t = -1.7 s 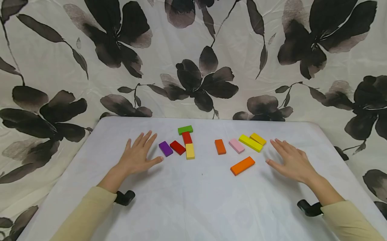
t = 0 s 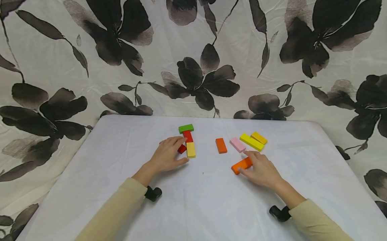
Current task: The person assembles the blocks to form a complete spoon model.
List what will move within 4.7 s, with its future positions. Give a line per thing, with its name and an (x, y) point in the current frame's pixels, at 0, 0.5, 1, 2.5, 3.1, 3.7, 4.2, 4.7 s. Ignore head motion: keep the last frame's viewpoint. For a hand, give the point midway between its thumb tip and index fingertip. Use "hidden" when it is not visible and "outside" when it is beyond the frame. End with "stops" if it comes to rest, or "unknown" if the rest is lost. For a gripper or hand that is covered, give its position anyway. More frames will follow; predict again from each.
long orange block: (242, 165) (240, 165) (239, 166) (234, 169) (223, 172) (215, 176) stops
right hand: (232, 160) (226, 162) (227, 164) (222, 169) (211, 173) (203, 177) stops

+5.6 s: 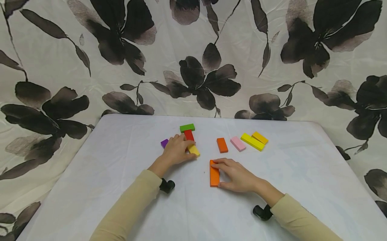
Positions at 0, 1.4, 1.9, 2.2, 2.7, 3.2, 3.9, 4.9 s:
pale yellow block: (194, 150) (198, 150) (208, 153) (210, 154) (212, 155) stops
left hand: (188, 150) (185, 150) (194, 152) (197, 153) (199, 156) stops

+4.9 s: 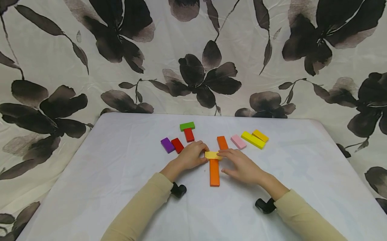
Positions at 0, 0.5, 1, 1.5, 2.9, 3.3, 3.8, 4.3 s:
short orange block: (223, 143) (223, 143) (223, 143) (223, 143) (222, 146) (221, 154) (220, 168) (220, 184)
right hand: (211, 163) (216, 149) (214, 144) (214, 142) (213, 145) (212, 154) (211, 168) (210, 183)

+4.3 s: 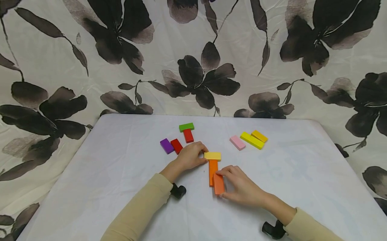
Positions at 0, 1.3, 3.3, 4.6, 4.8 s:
short orange block: (219, 184) (215, 200) (214, 197) stops
right hand: (210, 183) (205, 199) (205, 197) (223, 163) (225, 160)

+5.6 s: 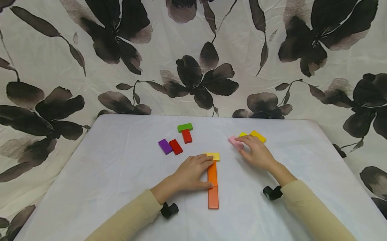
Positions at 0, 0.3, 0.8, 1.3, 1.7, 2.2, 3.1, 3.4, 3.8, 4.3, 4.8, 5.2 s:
pink block: (235, 143) (235, 143) (235, 143) (235, 143) (235, 143) (235, 144) (235, 151) (234, 157) (233, 164) (229, 177) (225, 197) (221, 210)
right hand: (229, 145) (230, 141) (228, 141) (225, 143) (226, 143) (225, 144) (225, 151) (225, 157) (223, 164) (219, 178) (215, 197) (211, 208)

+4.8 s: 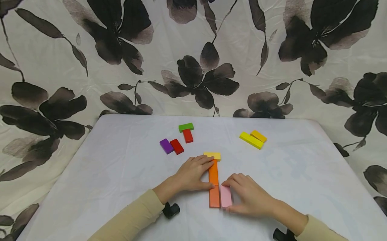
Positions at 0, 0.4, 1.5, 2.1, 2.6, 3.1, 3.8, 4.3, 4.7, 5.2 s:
pink block: (226, 196) (222, 209) (216, 221) stops
right hand: (216, 196) (212, 207) (204, 219) (203, 220) (202, 220) (203, 221) (204, 219) (214, 196) (221, 174) (232, 155)

